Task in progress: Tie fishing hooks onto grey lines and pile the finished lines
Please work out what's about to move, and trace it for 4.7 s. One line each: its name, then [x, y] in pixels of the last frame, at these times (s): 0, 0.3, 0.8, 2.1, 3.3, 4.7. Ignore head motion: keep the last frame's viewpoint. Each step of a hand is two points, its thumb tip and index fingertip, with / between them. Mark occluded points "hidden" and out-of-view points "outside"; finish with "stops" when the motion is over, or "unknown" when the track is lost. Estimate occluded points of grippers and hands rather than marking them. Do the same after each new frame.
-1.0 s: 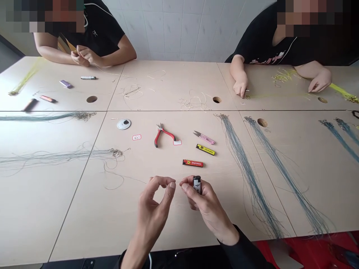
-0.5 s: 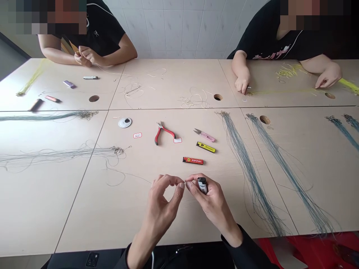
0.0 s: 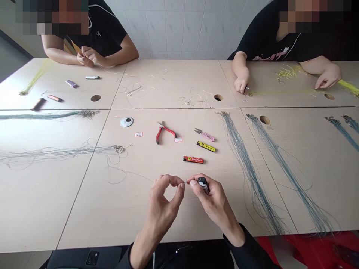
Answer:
silver Bentley lighter: [204, 186] [204, 187] [204, 189] [203, 187] [196, 191] [205, 188]
grey fishing line with hook: [136, 175] [136, 175] [137, 176] [138, 177] [138, 177] [145, 178]
left hand: [182, 183]/[181, 189] [185, 186]/[184, 192] [185, 188]/[187, 190] [187, 187]/[186, 193] [188, 188]/[187, 193] [190, 187]/[191, 190]
right hand: [191, 181]/[188, 185] [189, 184]/[189, 190] [190, 187]/[191, 192] [190, 185]/[191, 191] [194, 178]/[200, 201] [191, 184]/[191, 189]

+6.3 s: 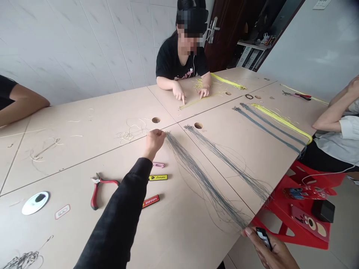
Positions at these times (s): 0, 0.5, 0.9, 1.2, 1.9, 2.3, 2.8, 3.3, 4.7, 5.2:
silver Bentley lighter: [264, 239] [218, 239] [181, 240] [148, 240] [135, 238] hidden hidden hidden hidden hidden
left hand: [164, 135]/[165, 137] [153, 145]/[156, 144] outside outside outside outside outside outside outside outside

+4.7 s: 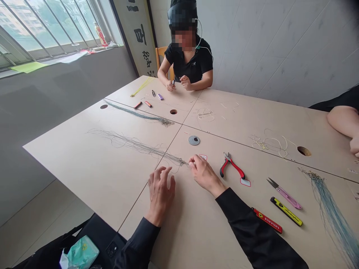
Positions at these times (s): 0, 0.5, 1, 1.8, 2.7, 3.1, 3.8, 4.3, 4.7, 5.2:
grey fishing line with hook: [151, 152] [153, 154] [155, 156] [187, 187] [242, 237] [205, 218] [206, 213] stops
left hand: [170, 176]/[170, 167] [166, 174]/[166, 166] [177, 180]/[181, 175] [195, 208]/[201, 192] [190, 186]/[195, 176] [261, 195]/[264, 193] [262, 195]/[262, 197] [264, 194]/[259, 198] [267, 196]/[260, 201] [265, 196]/[261, 200]
right hand: [191, 162]/[189, 165] [193, 168]/[194, 170] [192, 173]/[196, 175] [228, 219]/[234, 227] [335, 237]/[322, 243] [274, 194]/[267, 199] [270, 197]/[264, 200] [267, 200]/[261, 204] [270, 200]/[266, 206] [270, 199]/[265, 205]

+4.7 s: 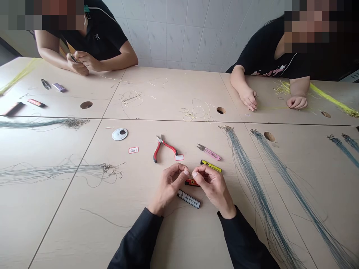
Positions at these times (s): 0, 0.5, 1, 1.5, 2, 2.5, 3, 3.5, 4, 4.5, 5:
left hand: [189, 170]/[188, 177] [189, 171]/[189, 175] [192, 172]/[190, 175] [190, 172]/[190, 175] [193, 173]/[192, 176] [193, 173]/[192, 176] [188, 168]/[187, 173] [178, 161]/[178, 158] [178, 162]/[181, 162] [186, 165]/[189, 170] [188, 165]/[187, 170]
right hand: [193, 172]/[193, 179] [193, 172]/[193, 177] [193, 171]/[192, 177] [196, 169]/[194, 174] [194, 170]/[194, 176] [194, 171]/[192, 176] [196, 169]/[192, 171] [192, 168]/[191, 170] stops

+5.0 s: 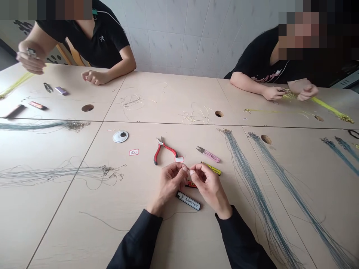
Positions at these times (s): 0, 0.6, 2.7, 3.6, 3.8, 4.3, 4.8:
red Ferrari lighter: [192, 185] [192, 185] [195, 190] [203, 190] stops
grey fishing line with hook: [126, 231] [125, 230] hidden [180, 240] stops
right hand: [191, 171]/[190, 171] [195, 170]/[194, 173] [193, 190]/[190, 185] [192, 186]/[189, 187] [192, 185]/[190, 186] [192, 186]/[192, 189] [192, 186]/[192, 190]

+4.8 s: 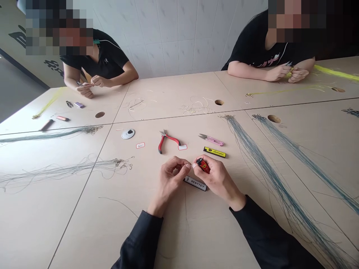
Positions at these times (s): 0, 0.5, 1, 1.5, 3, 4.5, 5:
silver Bentley lighter: [195, 183] [195, 183] [195, 183] [195, 183] [195, 183] [191, 180] [198, 162]
red Ferrari lighter: [204, 166] [205, 164] [204, 163] [206, 162] [204, 164] [195, 160] hidden
grey fishing line with hook: [186, 214] [187, 214] [187, 213] [188, 214] [191, 214] [172, 244] [173, 247]
left hand: [189, 164]/[189, 167] [190, 163]/[190, 162] [191, 164]/[191, 164] [189, 162]/[188, 166] [190, 163]/[189, 166] [170, 153]/[170, 156] [179, 155]/[179, 159]
right hand: [193, 165]/[195, 169] [194, 162]/[197, 169] [193, 163]/[195, 170] [195, 162]/[194, 166] [193, 164]/[194, 169] [186, 179]/[187, 175] [195, 163]/[192, 159]

